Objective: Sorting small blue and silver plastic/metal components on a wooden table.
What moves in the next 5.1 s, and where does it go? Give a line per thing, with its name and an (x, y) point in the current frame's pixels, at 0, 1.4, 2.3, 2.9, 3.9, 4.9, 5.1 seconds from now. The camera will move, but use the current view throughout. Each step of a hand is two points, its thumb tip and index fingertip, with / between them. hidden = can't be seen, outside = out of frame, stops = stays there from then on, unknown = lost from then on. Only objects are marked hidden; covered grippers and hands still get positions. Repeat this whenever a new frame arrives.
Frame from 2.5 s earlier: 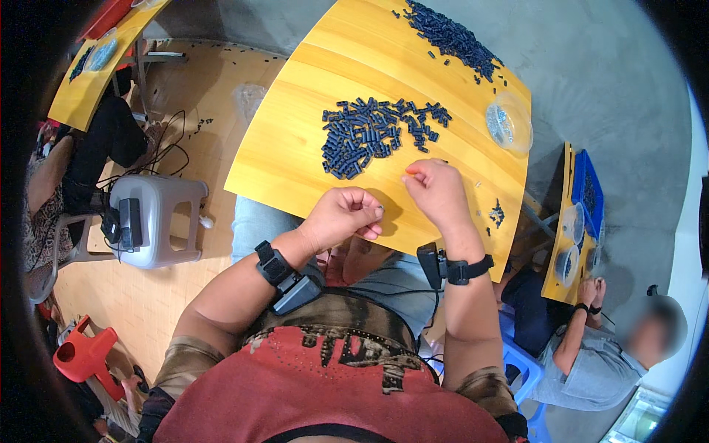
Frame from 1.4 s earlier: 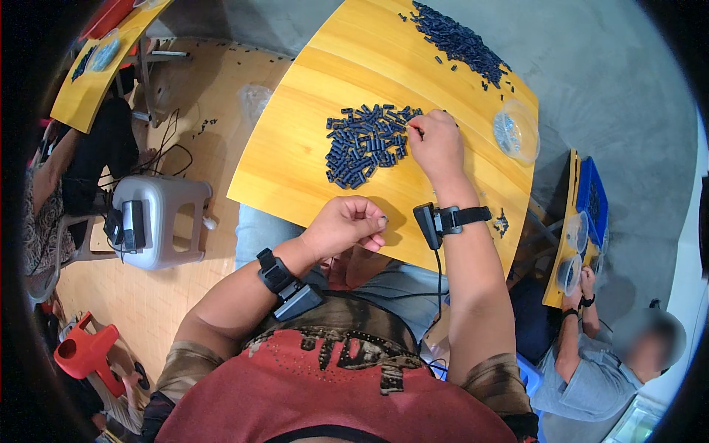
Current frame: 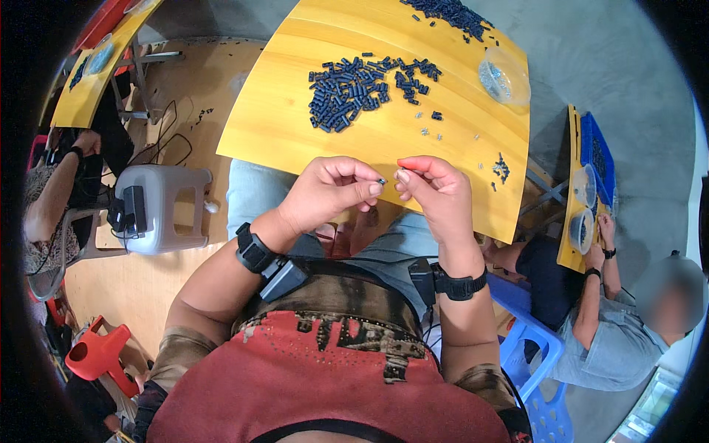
small dark plastic insert with silver metal clip: (381, 182) (389, 224) (381, 240) (374, 242) (372, 234) (376, 201) (375, 201)
dark blue plastic sleeve: (398, 177) (395, 219) hidden hidden (373, 231) (376, 198) (374, 198)
left hand: (373, 189)/(378, 185) (383, 232)/(387, 228) (378, 245)/(375, 249) (368, 249)/(367, 250) (364, 235)/(369, 243) (373, 204)/(375, 209) (372, 205)/(376, 211)
right hand: (401, 174)/(400, 168) (400, 224)/(399, 213) (386, 242)/(388, 232) (377, 246)/(375, 238) (369, 250)/(372, 228) (378, 216)/(392, 214) (378, 217)/(392, 218)

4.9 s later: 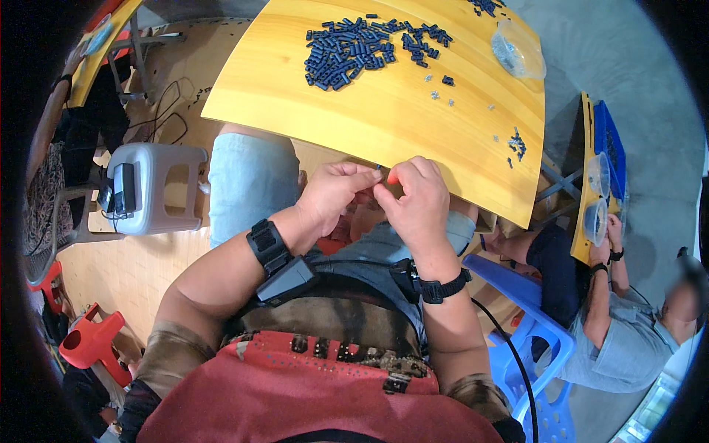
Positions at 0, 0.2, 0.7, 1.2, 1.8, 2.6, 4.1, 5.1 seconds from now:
left hand: (376, 175)/(378, 182) (376, 177)/(380, 183) (372, 176)/(379, 184) (367, 169)/(377, 175) (394, 221)/(392, 233) (381, 199)/(386, 211) (389, 194)/(394, 206) (383, 193)/(390, 202)
right hand: (382, 188)/(398, 186) (382, 189)/(397, 190) (381, 188)/(395, 189) (378, 183)/(392, 183) (457, 225)/(458, 226) (484, 228)/(484, 223) (478, 204)/(478, 202) (444, 95)/(446, 94)

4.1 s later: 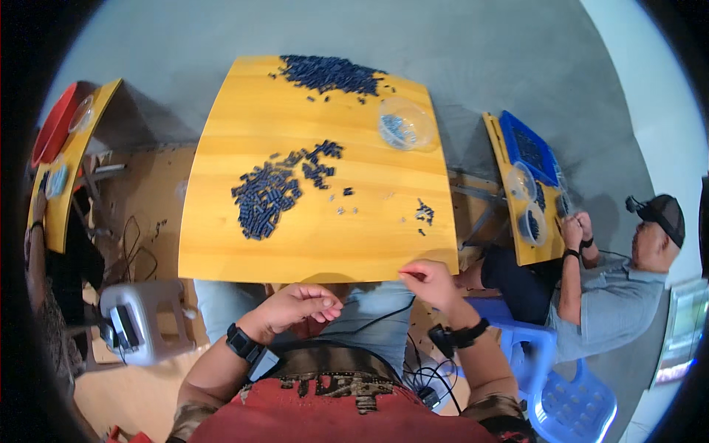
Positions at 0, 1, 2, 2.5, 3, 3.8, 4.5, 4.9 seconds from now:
small dark blue plastic piece: (348, 193) (343, 194) (322, 269) (327, 275) (330, 281) (331, 275) (320, 265) (317, 263)
left hand: (328, 301)/(336, 307) (324, 301)/(332, 304) (312, 269)/(317, 265) (315, 275)/(317, 262) (320, 282)/(316, 266) (314, 273)/(327, 277) (310, 266)/(315, 267) (311, 264)/(315, 270)
right hand: (402, 276)/(402, 274) (347, 199)/(349, 196) (327, 277)/(326, 265) (328, 285)/(324, 271) (328, 290)/(325, 276) (337, 285)/(335, 271) (364, 237)/(366, 228) (357, 212)/(360, 209)

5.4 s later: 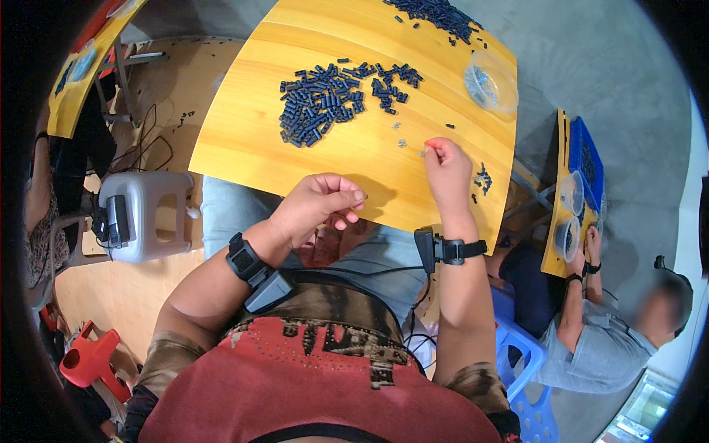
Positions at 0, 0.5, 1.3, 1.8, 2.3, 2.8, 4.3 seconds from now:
small dark blue plastic piece: (366, 195) (357, 167) (358, 167) (359, 167) (358, 166) (357, 165) (368, 205)
small silver metal clip: hidden hidden hidden hidden hidden (383, 146) (370, 205)
left hand: (358, 194)/(358, 201) (353, 173)/(355, 176) unknown
right hand: (426, 152)/(428, 149) (427, 168)/(429, 164) (421, 159)/(427, 155) (418, 156)/(421, 149) (407, 151)/(411, 148) (393, 151)/(396, 145) (380, 210)/(377, 206)

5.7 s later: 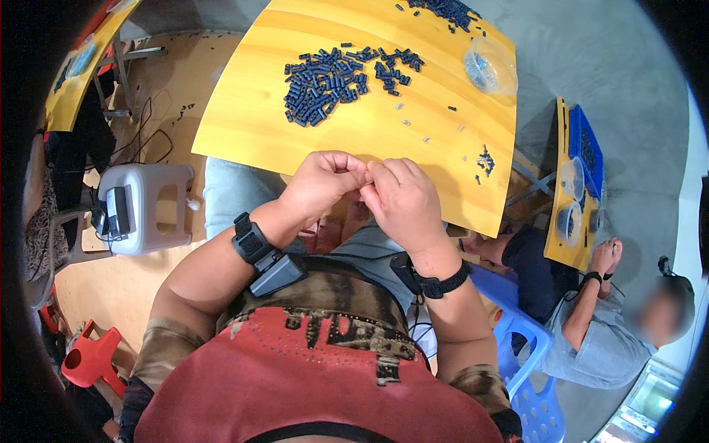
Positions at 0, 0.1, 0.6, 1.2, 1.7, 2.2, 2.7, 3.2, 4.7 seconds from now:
small dark blue plastic piece: hidden hidden (360, 157) (360, 158) (360, 157) (366, 202) (363, 228) (361, 241) (346, 240)
dark blue plastic sleeve: (452, 109) (452, 109) (452, 109) (452, 108) (430, 134) (384, 191) (373, 223) (366, 243) (347, 242)
small silver metal clip: hidden hidden (360, 154) (360, 155) (361, 155) (368, 202) (365, 227) (363, 240) (347, 239)
left hand: (364, 174)/(368, 176) (364, 173)/(367, 176) (357, 159)/(357, 164) (356, 162)/(357, 166) (357, 162)/(357, 164) (359, 207)/(361, 206) (356, 233)/(359, 231) (354, 248)/(359, 245) (339, 240)/(343, 243)
right hand: (368, 191)/(373, 174) (366, 191)/(375, 171) (464, 121)/(466, 118) (452, 115)/(455, 113) (431, 139)/(433, 137) (389, 194)/(387, 184) (380, 225)/(377, 211) (374, 244)/(372, 233) (353, 255)/(357, 227)

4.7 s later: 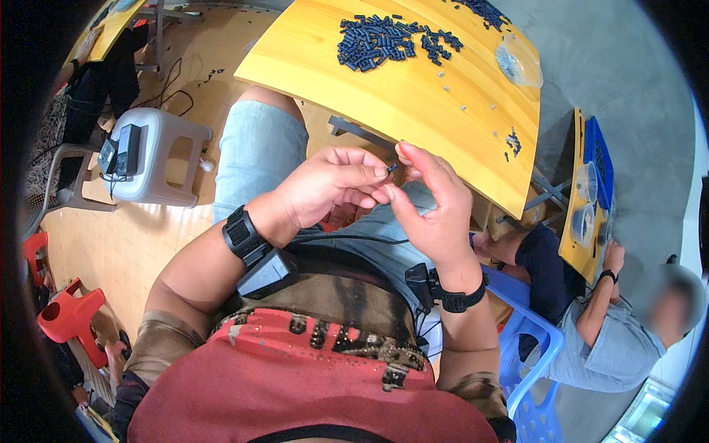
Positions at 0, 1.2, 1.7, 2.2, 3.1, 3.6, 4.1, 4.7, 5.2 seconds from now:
small dark blue plastic piece: (389, 171) (393, 153) (397, 152) (396, 153) hidden hidden hidden hidden hidden
dark blue plastic sleeve: (393, 166) (397, 149) (399, 149) (398, 151) (418, 206) hidden hidden hidden hidden
left hand: (381, 169)/(383, 177) (388, 154)/(394, 162) (392, 150)/(400, 158) (392, 154)/(402, 161) (407, 200)/(408, 213) (406, 204)/(406, 212) (400, 174)/(405, 182) (383, 128)/(390, 138) (402, 95)/(409, 101)
right hand: (394, 189)/(404, 154) (392, 168)/(409, 154) (399, 162)/(411, 159) (402, 164)/(412, 162) (413, 222)/(417, 209) (487, 217)/(483, 221) (442, 248)/(444, 247) (463, 64)/(464, 65) (441, 87)/(442, 82)

